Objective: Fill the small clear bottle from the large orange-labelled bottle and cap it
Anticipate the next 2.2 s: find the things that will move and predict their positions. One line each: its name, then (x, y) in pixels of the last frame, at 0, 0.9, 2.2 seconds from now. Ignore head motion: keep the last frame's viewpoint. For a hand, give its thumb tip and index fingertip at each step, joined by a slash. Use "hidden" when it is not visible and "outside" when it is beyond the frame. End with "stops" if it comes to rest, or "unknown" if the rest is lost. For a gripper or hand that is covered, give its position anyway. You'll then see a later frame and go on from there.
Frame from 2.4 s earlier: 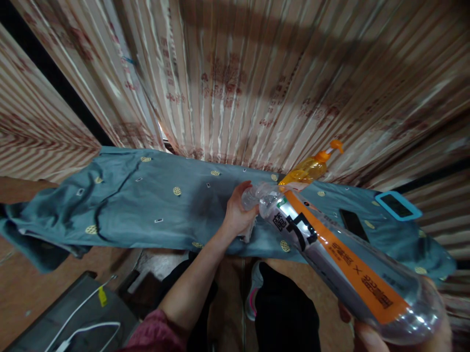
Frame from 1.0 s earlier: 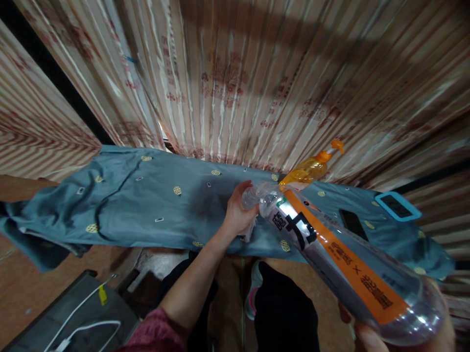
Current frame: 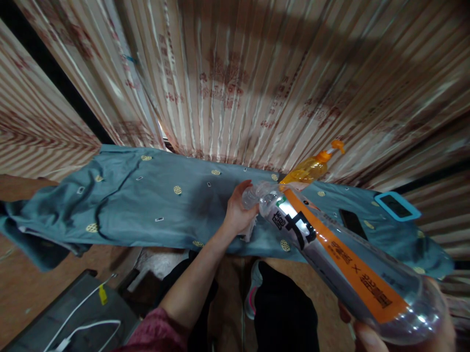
large orange-labelled bottle: (351, 266) (351, 266) (352, 257)
right hand: (341, 311)/(417, 291) (342, 312)/(417, 290) (360, 295)/(423, 275)

